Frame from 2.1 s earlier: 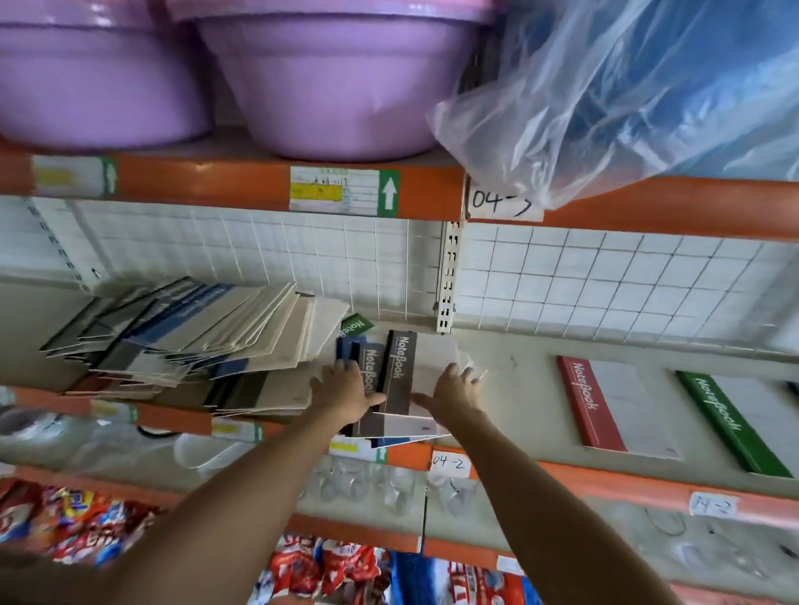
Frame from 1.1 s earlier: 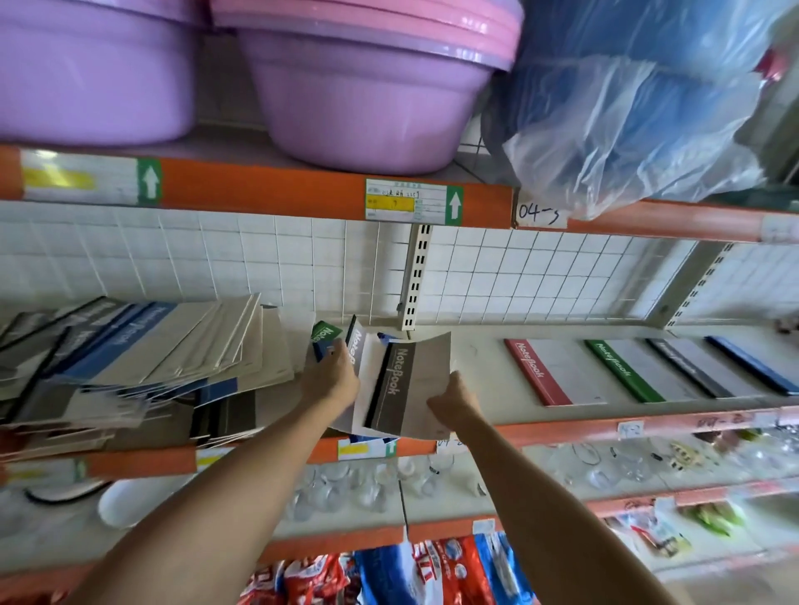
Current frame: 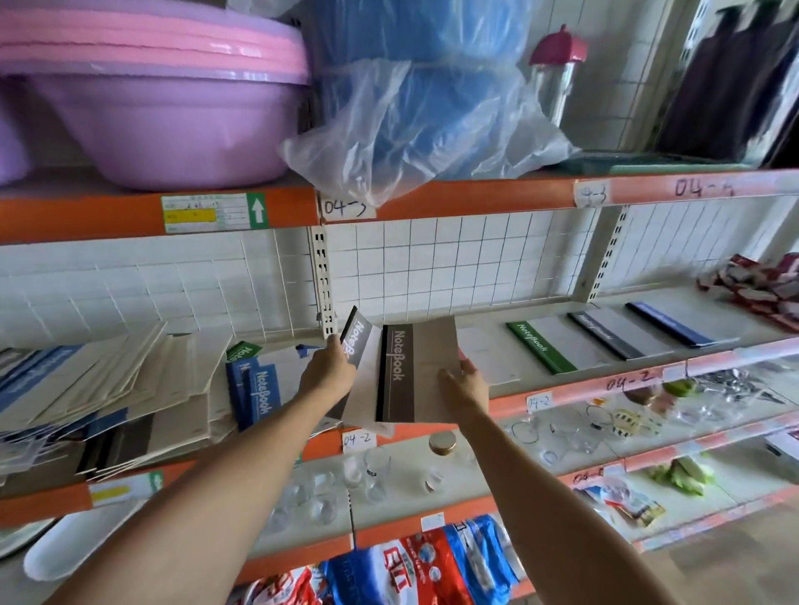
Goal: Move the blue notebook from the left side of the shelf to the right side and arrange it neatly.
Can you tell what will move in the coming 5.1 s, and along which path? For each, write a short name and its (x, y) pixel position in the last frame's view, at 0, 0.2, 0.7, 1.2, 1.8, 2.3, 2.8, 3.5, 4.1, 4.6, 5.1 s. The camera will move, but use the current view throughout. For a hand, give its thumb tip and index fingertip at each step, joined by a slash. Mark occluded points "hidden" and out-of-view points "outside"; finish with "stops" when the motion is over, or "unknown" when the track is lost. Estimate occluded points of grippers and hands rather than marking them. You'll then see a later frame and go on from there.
gray-banded notebook: (418, 372) (456, 370) (546, 382) (621, 365) (656, 334) (639, 323) (626, 333) hidden hidden hidden hidden
gray-banded notebook: (362, 372) (397, 372) (484, 370) (560, 352) (596, 329) (566, 321) (585, 325) (622, 336) stops
left hand: (339, 364)/(336, 347) (382, 359)/(378, 346) (470, 353)/(461, 346) (548, 338)/(541, 332) (586, 312)/(577, 306) (554, 311)/(541, 304) (572, 312)/(558, 306) (612, 323)/(599, 332) (615, 320)/(601, 314) (573, 347)/(550, 337) (495, 399)/(466, 389)
right hand: (441, 371)/(444, 365) (484, 375)/(483, 370) (579, 389)/(572, 382) (648, 369)/(640, 369) (686, 335)/(682, 334) (663, 319)/(657, 315) (648, 328)/(645, 323) (652, 318)/(650, 318) (638, 322)/(628, 315) (594, 351)/(578, 332) (523, 399)/(507, 370)

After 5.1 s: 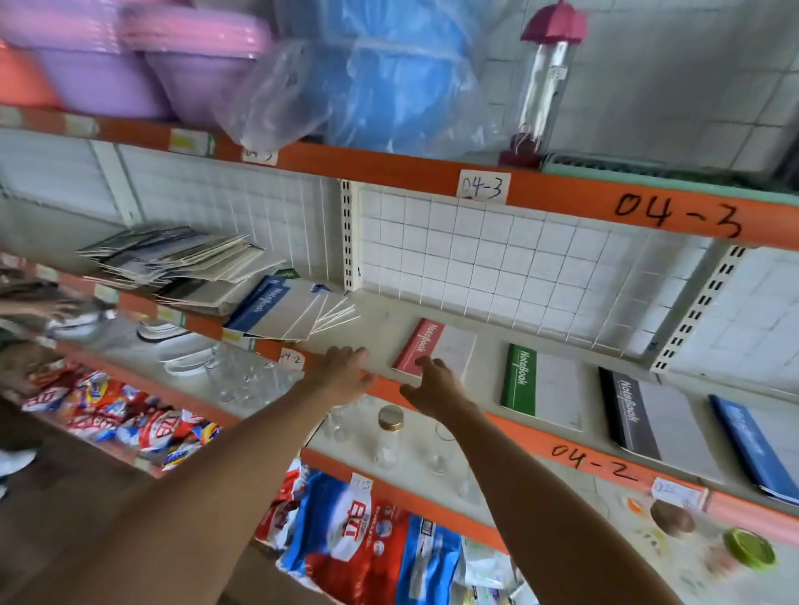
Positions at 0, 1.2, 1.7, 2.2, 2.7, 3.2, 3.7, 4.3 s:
blue-banded notebook: (277, 309) (276, 309) (299, 308) (291, 301) (301, 305) (330, 326) (416, 380) (546, 455)
blue-banded notebook: hidden (254, 278) (263, 299) (259, 297) (265, 291) (299, 304) (376, 343) (492, 405)
left hand: (373, 373)/(364, 356) (269, 304)/(269, 296) (267, 294)/(274, 292) (263, 290)/(262, 277) (268, 276)/(278, 267) (301, 291)/(306, 286) (378, 323)/(383, 319) (495, 375)/(493, 374)
right hand: (402, 389)/(418, 363) (283, 312)/(325, 304) (314, 307)/(324, 314) (296, 303)/(306, 298) (320, 305)/(324, 299) (347, 333)/(362, 326) (442, 392)/(447, 390) (566, 477)/(595, 474)

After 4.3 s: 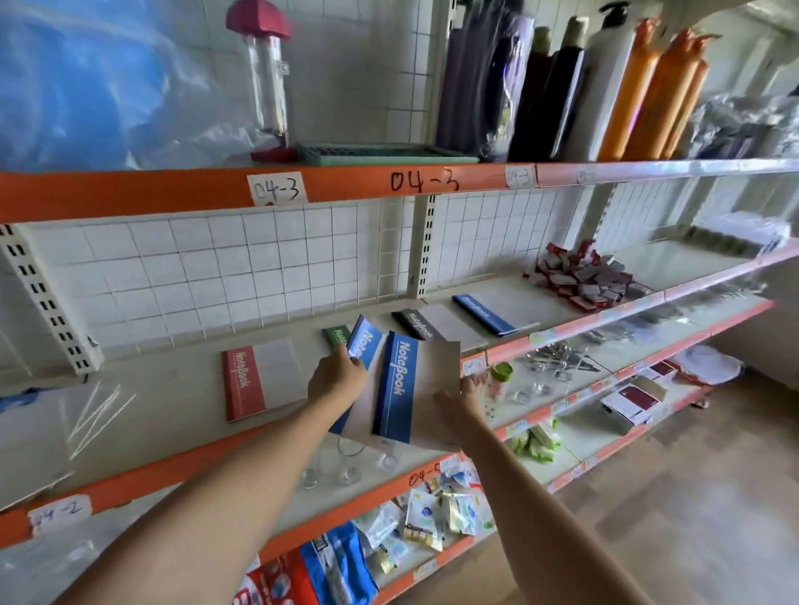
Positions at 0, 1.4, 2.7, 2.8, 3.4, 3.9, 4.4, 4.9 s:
blue-banded notebook: (418, 390) (499, 306) hidden hidden hidden hidden hidden hidden
blue-banded notebook: (363, 382) (439, 309) (493, 313) stops
left hand: (351, 357)/(346, 358) (425, 294)/(416, 296) (489, 299)/(472, 306) (489, 301)/(470, 302) (445, 320)/(422, 312) (367, 373)/(334, 371) (246, 429)/(201, 420) (43, 446)/outside
right hand: (438, 395)/(448, 381) (516, 301)/(515, 296) (518, 300)/(511, 299) (514, 298)/(507, 293) (463, 318)/(455, 302) (391, 379)/(380, 355) (285, 422)/(274, 391) (85, 446)/(84, 418)

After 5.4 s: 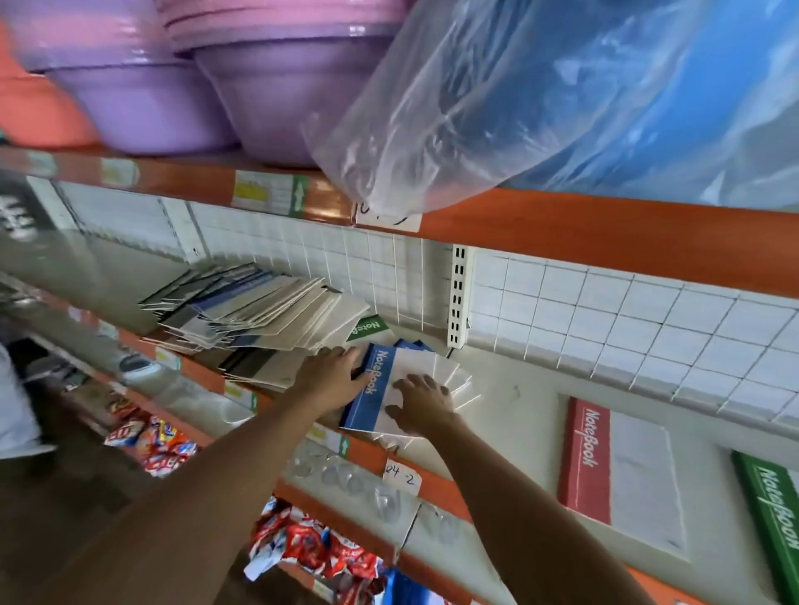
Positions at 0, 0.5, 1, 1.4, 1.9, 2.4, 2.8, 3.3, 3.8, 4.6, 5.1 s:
blue-banded notebook: (391, 389) (427, 391) (434, 410) (418, 411) (406, 411) (476, 458) outside outside outside outside outside
blue-banded notebook: hidden (382, 370) (379, 383) (375, 382) (377, 369) (411, 402) (589, 577) outside outside outside outside
left hand: (372, 372)/(357, 355) (399, 382)/(391, 361) (389, 402)/(375, 360) (379, 403)/(362, 365) (365, 378)/(384, 345) (403, 398)/(412, 389) (569, 550)/(563, 530) outside outside outside outside
right hand: (387, 403)/(394, 379) (412, 404)/(466, 386) (409, 426)/(472, 421) (403, 427)/(454, 422) (415, 431)/(427, 419) (502, 501)/(518, 468) outside outside unknown

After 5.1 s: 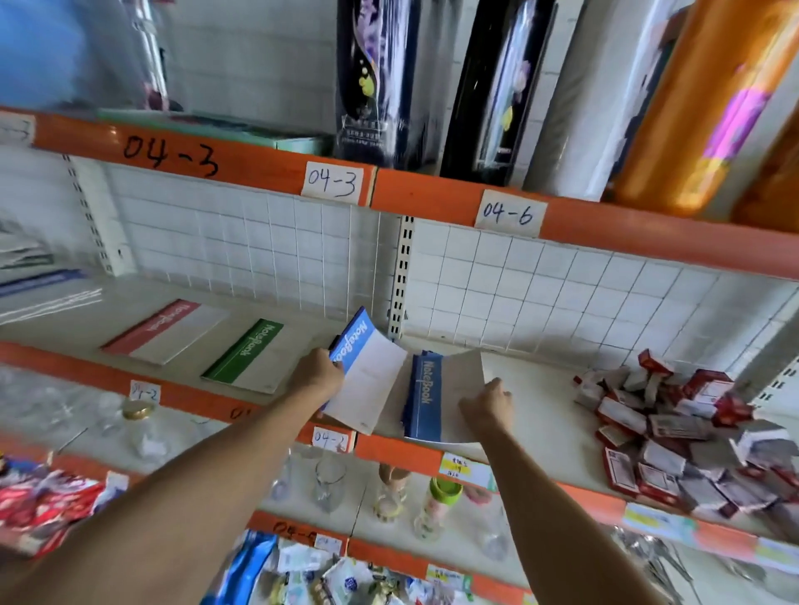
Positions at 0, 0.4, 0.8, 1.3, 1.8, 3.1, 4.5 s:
blue-banded notebook: (447, 397) (449, 401) (479, 424) hidden hidden hidden hidden
blue-banded notebook: (365, 372) (389, 371) (449, 392) (451, 400) stops
blue-banded notebook: (37, 289) (37, 289) (37, 289) (37, 289) (37, 289) (37, 289) (49, 314)
left hand: (337, 360)/(325, 363) (369, 359)/(364, 364) (426, 376)/(415, 371) (436, 386)/(418, 380) (357, 371)/(355, 349) outside (9, 285)/(8, 282)
right hand: (472, 404)/(486, 395) (467, 408)/(493, 404) (482, 404)/(494, 419) (476, 407)/(495, 401) (389, 385)/(418, 364) (28, 330)/(72, 312) (6, 308)/(60, 309)

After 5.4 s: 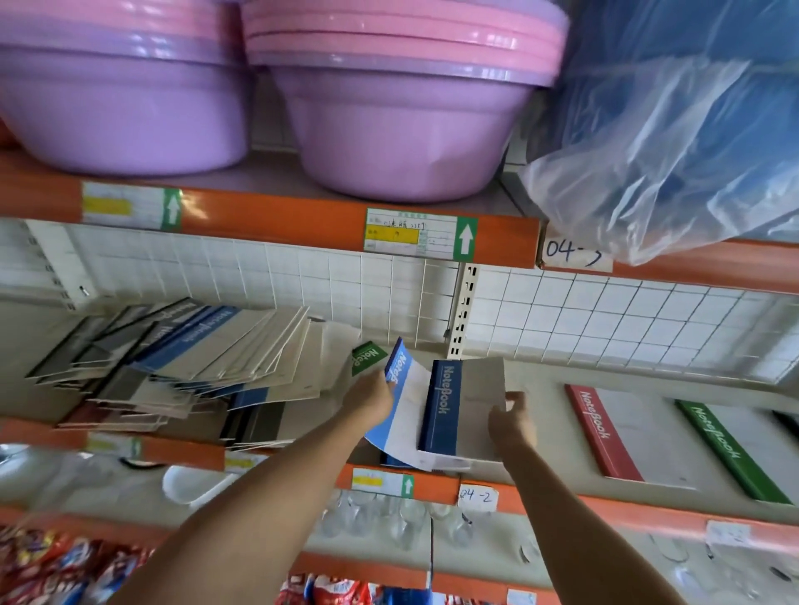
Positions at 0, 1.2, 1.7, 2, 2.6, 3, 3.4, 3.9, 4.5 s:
blue-banded notebook: (464, 408) (570, 501) (779, 591) outside outside outside outside outside outside
blue-banded notebook: (403, 408) (507, 446) (662, 500) (776, 532) outside outside outside outside outside
left hand: (391, 377)/(381, 383) (498, 425)/(489, 420) (655, 471)/(636, 462) (769, 505)/(740, 494) outside outside outside outside outside
right hand: (498, 414)/(501, 400) (598, 536)/(612, 525) outside outside outside outside outside outside outside

